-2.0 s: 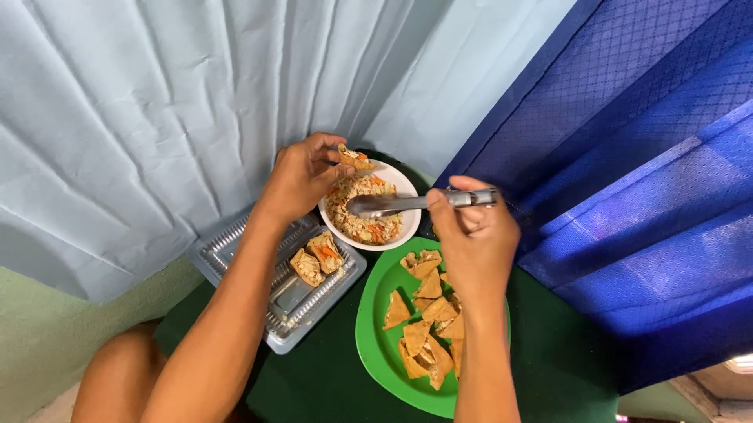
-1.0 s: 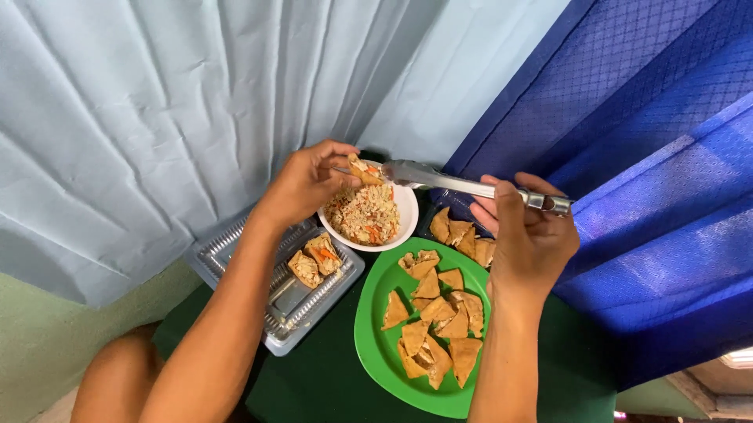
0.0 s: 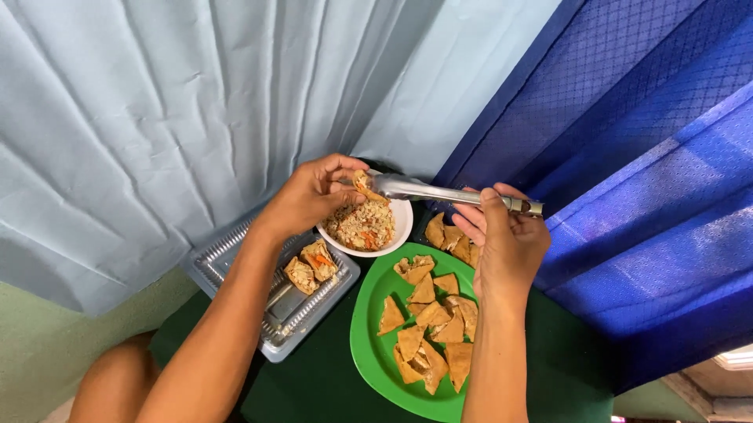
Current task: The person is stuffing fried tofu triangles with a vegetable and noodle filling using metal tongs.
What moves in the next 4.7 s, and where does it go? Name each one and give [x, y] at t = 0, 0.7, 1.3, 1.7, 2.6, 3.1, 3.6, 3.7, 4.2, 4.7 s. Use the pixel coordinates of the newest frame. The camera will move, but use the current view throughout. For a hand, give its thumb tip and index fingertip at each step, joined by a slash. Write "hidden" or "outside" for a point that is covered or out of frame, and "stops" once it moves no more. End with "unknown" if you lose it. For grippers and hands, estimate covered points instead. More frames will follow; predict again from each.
metal tongs: [456, 196] [429, 207] [478, 197] [465, 195] [480, 196] [418, 208] [457, 203] [475, 200] [471, 194] [464, 196]
stuffed fried tofu triangle: [368, 188] [350, 166] [369, 184] [375, 192] [374, 191] [351, 169] [356, 174] [360, 177] [368, 185] [370, 188]
left hand: [357, 203]/[366, 167] [339, 182]/[339, 150] [354, 199]/[360, 165] [363, 207]/[374, 175] [361, 207]/[369, 173] [343, 183]/[344, 149] [344, 189]/[348, 154] [347, 192]/[351, 157] [357, 202]/[362, 167] [360, 202]/[367, 168]
right hand: [489, 192]/[498, 188] [449, 200]/[463, 195] [516, 195]/[525, 190] [497, 192]/[511, 186] [520, 193]/[533, 188] [430, 201]/[444, 193] [479, 197]/[490, 191] [505, 193]/[516, 187] [504, 190]/[515, 186] [499, 191]/[507, 190]

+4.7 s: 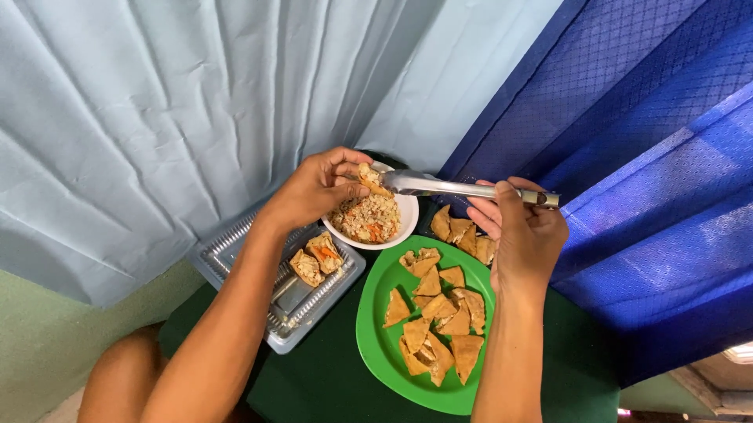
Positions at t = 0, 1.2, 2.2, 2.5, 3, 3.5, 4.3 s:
metal tongs: [468, 189] [454, 190] [472, 197] [449, 198] [454, 198] [467, 185] [452, 195]
stuffed fried tofu triangle: [373, 181] [374, 180] [363, 164] [360, 166] [359, 166] [372, 181] [356, 162]
left hand: [362, 195]/[370, 161] [366, 196]/[371, 163] [354, 181]/[352, 147] [352, 179]/[350, 146] [351, 179]/[350, 146] [359, 195]/[369, 164] [348, 177]/[346, 145]
right hand: [504, 184]/[511, 182] [493, 186]/[493, 190] [507, 189]/[511, 191] [468, 190]/[481, 187] [475, 190]/[487, 186] [505, 182]/[515, 179] [469, 189]/[484, 182]

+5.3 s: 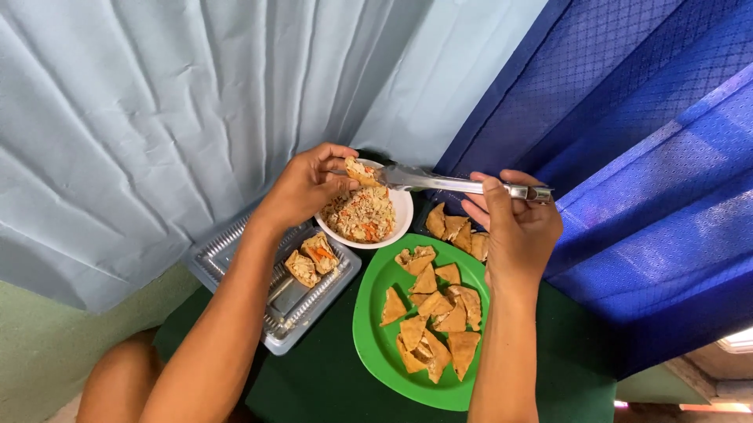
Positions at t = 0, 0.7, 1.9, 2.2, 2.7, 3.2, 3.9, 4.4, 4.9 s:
metal tongs: [462, 186] [431, 188] [439, 199] [443, 199] [462, 187] [467, 182] [444, 190] [455, 196] [441, 193]
stuffed fried tofu triangle: [361, 174] [367, 183] [351, 163] [350, 164] [367, 180] [370, 182] [364, 181] [353, 164] [350, 159]
left hand: [350, 188]/[355, 154] [356, 197]/[363, 164] [342, 176]/[340, 145] [341, 178]/[340, 146] [354, 196]/[364, 165] [354, 198]/[367, 165] [355, 196]/[361, 163] [346, 180]/[343, 147] [345, 175]/[340, 144]
right hand: [493, 178]/[506, 175] [471, 185]/[470, 191] [460, 188]/[470, 188] [464, 189]/[476, 186] [494, 181]/[504, 177] [504, 179]/[510, 180] [482, 186]/[480, 192] [482, 187]/[492, 188] [451, 189]/[469, 181]

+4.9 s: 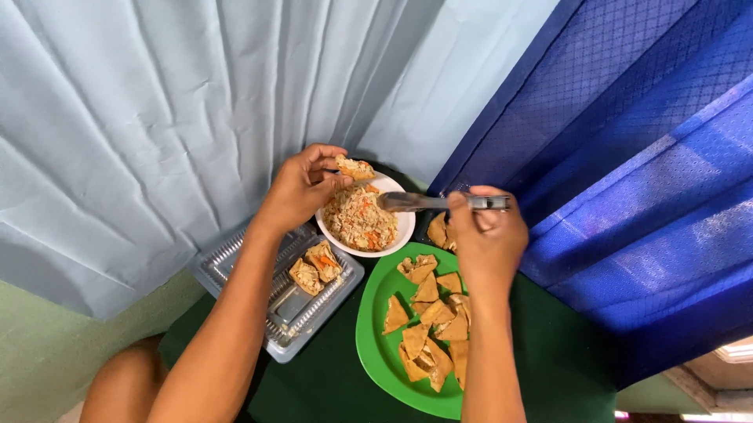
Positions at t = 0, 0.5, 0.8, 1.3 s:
metal tongs: [444, 202] [412, 210] [428, 208] [435, 208]
right hand: [453, 198]/[470, 191] [414, 204]/[429, 195] [439, 204]/[454, 197] [443, 203]/[459, 193]

